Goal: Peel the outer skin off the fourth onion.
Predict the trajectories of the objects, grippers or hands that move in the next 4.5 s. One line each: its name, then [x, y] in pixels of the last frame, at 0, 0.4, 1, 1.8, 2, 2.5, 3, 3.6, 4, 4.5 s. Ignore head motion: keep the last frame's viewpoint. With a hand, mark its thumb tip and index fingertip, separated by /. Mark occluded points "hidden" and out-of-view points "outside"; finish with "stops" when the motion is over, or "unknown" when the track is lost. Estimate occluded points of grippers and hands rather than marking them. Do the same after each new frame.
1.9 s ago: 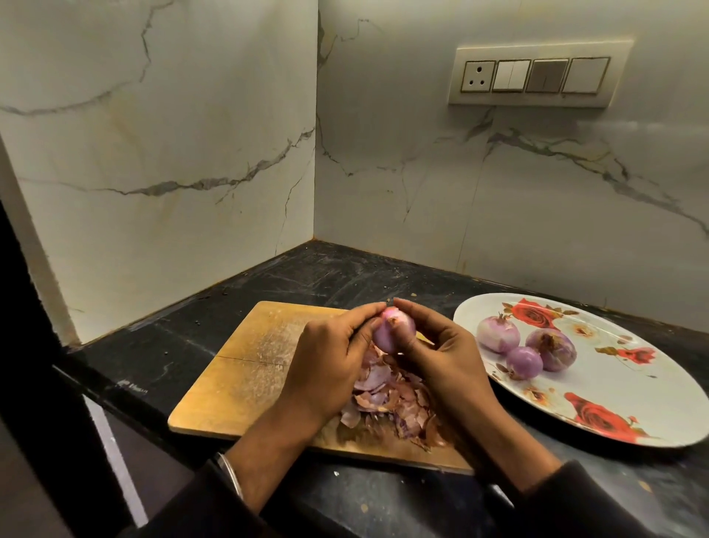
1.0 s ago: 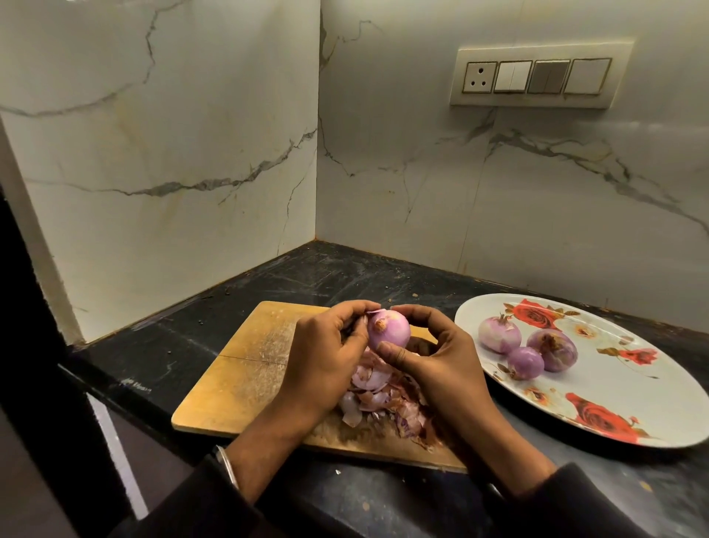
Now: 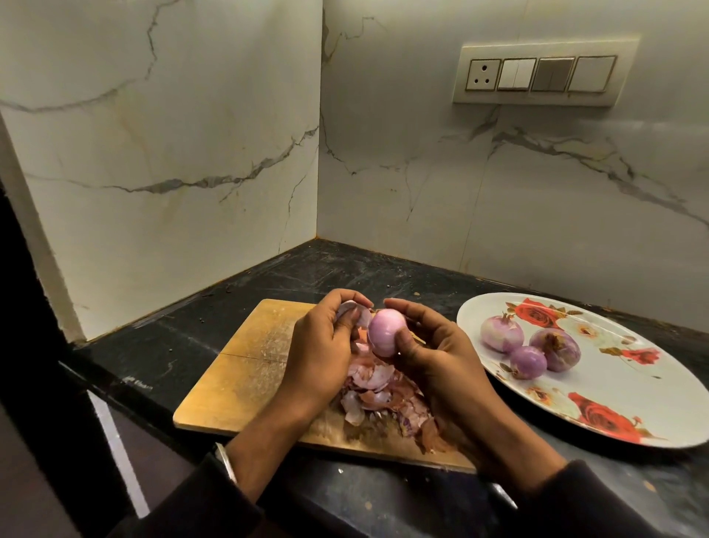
small red onion: [388, 333] [388, 330] [388, 327] [404, 326] [401, 326] [398, 326] [399, 322] [407, 332] [405, 337] [403, 338]
left hand: [353, 307]/[368, 303] [358, 304]/[370, 300] [353, 306]/[360, 294] [381, 320]/[388, 306] [378, 322]/[384, 303] [376, 319]/[381, 304] [358, 308]/[370, 300] [387, 326]/[390, 311] [390, 329]/[388, 320] [388, 324]/[385, 328]
right hand: [390, 334]/[383, 307] [393, 331]/[385, 305] [390, 330]/[388, 304] [400, 325]/[410, 310] [395, 332]/[408, 312] [383, 333]/[394, 299] [387, 333]/[403, 298] [383, 342]/[402, 295] [380, 354]/[394, 307] [383, 349]/[399, 323]

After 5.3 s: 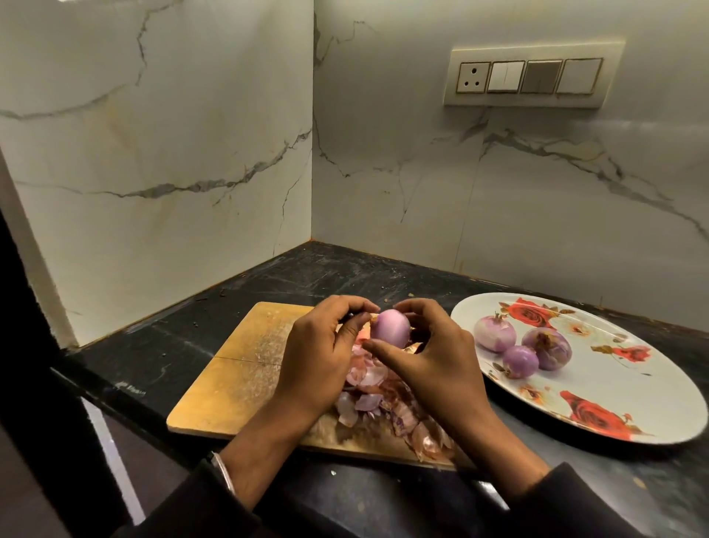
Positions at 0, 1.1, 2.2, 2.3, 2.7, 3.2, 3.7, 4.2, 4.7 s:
left hand: [365, 315]/[374, 306] [365, 320]/[367, 306] [368, 319]/[368, 314] [363, 319]/[366, 317] [376, 312]/[371, 306] [375, 314]/[376, 306] [381, 330]/[384, 319] [368, 313]/[365, 307] [348, 301]/[351, 318]
right hand: [364, 344]/[391, 312] [372, 339]/[381, 314] [370, 345]/[388, 307] [370, 347]/[385, 311] [368, 349]/[386, 307] [369, 346]/[390, 291] [369, 350]/[386, 310] [365, 355]/[381, 306] [359, 360]/[383, 312]

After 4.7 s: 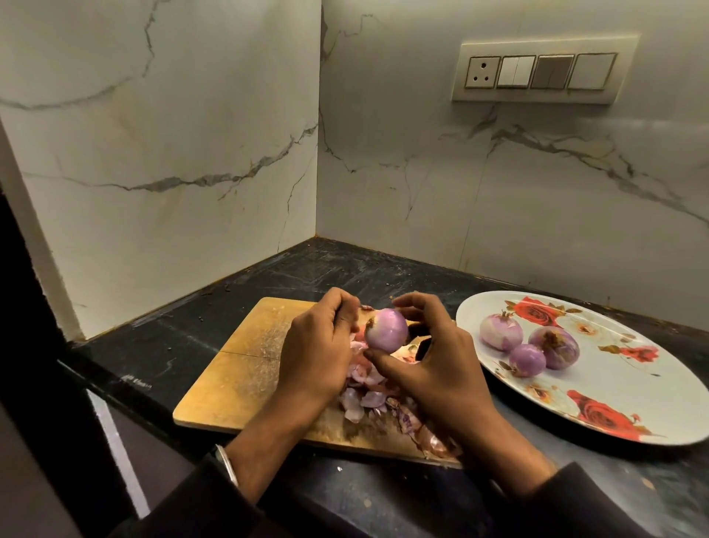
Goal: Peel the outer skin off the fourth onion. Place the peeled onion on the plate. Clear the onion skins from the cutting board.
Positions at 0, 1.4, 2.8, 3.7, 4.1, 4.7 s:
small red onion: [387, 331] [556, 346] [568, 379] stops
pile of onion skins: [379, 393] [379, 393] [379, 393] [358, 360] [367, 371] [361, 375]
left hand: [355, 297]/[358, 314] [553, 343]/[542, 323] [482, 423]/[459, 346] [374, 415]/[338, 295] [360, 421]/[339, 292] [360, 420]/[337, 287]
right hand: [366, 356]/[390, 308] [543, 370]/[565, 329] [482, 445]/[490, 352] [345, 374]/[385, 301] [394, 282]/[398, 283] [365, 306]/[351, 304]

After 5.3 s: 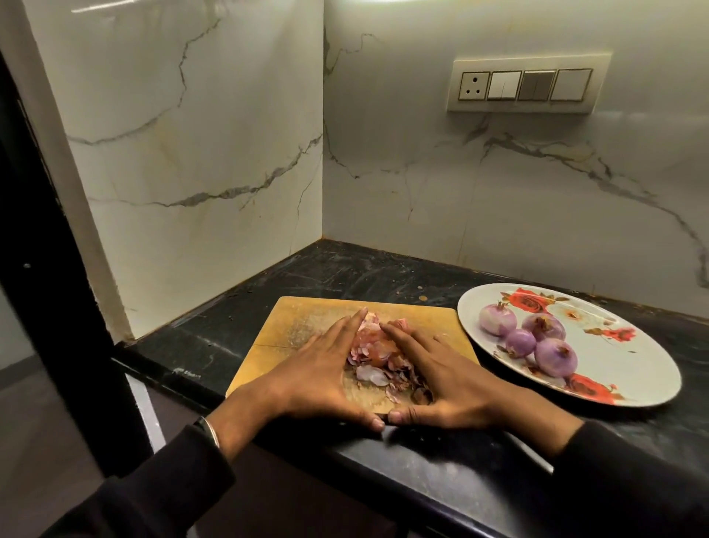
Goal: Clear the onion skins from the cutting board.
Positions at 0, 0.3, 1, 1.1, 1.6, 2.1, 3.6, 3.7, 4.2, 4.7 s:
pile of onion skins: [380, 357] [375, 334] [377, 316] [382, 321] [390, 351] [395, 366] [397, 379] stops
wooden cutting board: [359, 352] [352, 331] [356, 317] [354, 317] [355, 317] [355, 317] [355, 317] [353, 317] [352, 311] [361, 278]
left hand: [383, 427]/[370, 303] [373, 394]/[364, 287] [387, 265]/[390, 297] [390, 269]/[397, 305] [392, 313]/[401, 318] [391, 349]/[395, 326] [302, 296]/[278, 295] [303, 297]/[283, 299] [283, 283]/[270, 280] [263, 257]/[273, 256]
right hand: [388, 420]/[381, 319] [379, 383]/[375, 295] [383, 315]/[387, 274] [390, 303]/[393, 274] [399, 313]/[388, 308] [407, 343]/[401, 329] [443, 326]/[443, 320] [436, 324]/[438, 317] [432, 320]/[440, 302] [467, 284]/[454, 284]

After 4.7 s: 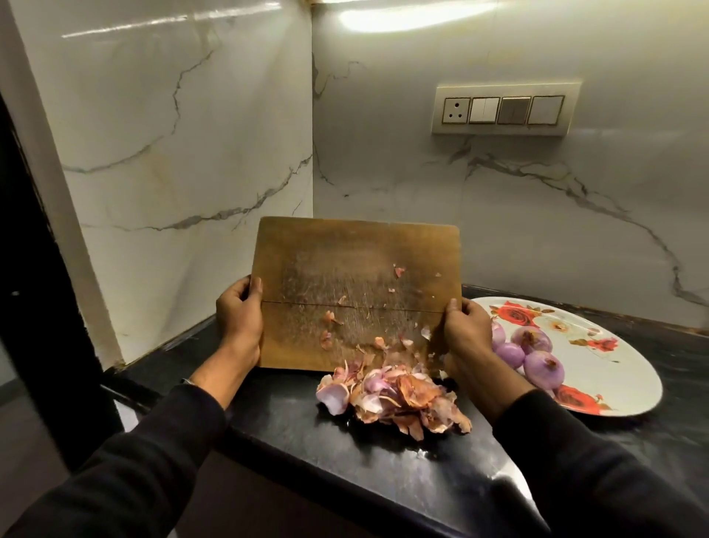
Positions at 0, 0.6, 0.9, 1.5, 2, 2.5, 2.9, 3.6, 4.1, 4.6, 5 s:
wooden cutting board: [354, 297] [354, 282] [346, 283] [344, 285] [348, 281] [345, 275] [344, 267] [341, 281] [344, 295] stops
left hand: [256, 278]/[267, 277] [246, 272]/[251, 261] [241, 275]/[246, 265] [243, 291]/[248, 280] [248, 289]/[256, 283] [244, 283]/[253, 278] [251, 274]/[259, 272] [270, 275]/[268, 275] [276, 287]/[272, 290] [284, 286]/[270, 294] [284, 306]/[271, 305]
right hand: [457, 299]/[445, 300] [454, 295]/[448, 287] [447, 296]/[442, 287] [442, 303]/[438, 292] [442, 299]/[438, 290] [444, 292]/[438, 283] [432, 276]/[427, 275] [412, 273]/[416, 278] [415, 290]/[419, 291] [409, 292]/[416, 291] [395, 312]/[402, 310]

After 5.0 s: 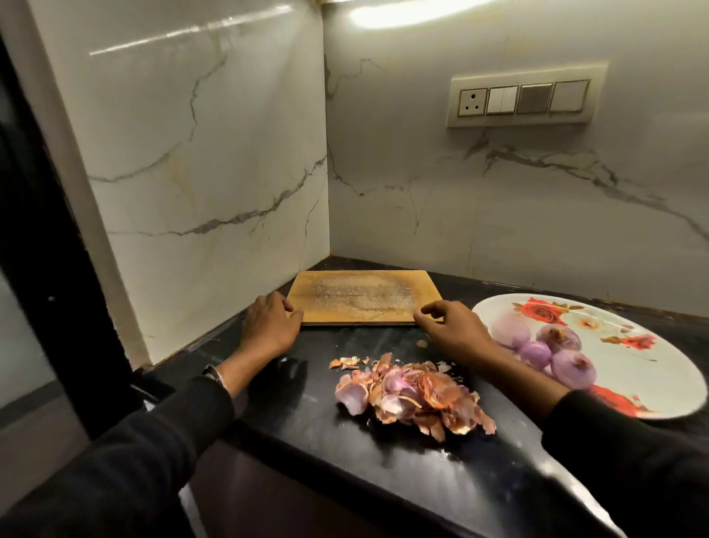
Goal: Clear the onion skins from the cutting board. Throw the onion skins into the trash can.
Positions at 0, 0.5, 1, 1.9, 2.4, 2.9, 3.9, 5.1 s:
pile of onion skins: [412, 397] [412, 397] [408, 402] [425, 387] [417, 373] [409, 360] [333, 346] outside
left hand: [301, 307]/[288, 306] [352, 353]/[334, 341] [436, 427]/[378, 334] [440, 418]/[412, 335] [425, 370]/[414, 346] [416, 342]/[416, 338] [323, 335]/[334, 326] outside
right hand: [413, 311]/[420, 309] [423, 365]/[433, 353] [416, 385]/[436, 335] [417, 426]/[415, 343] [427, 349]/[407, 357] [416, 344]/[395, 353] [338, 325]/[331, 322] outside

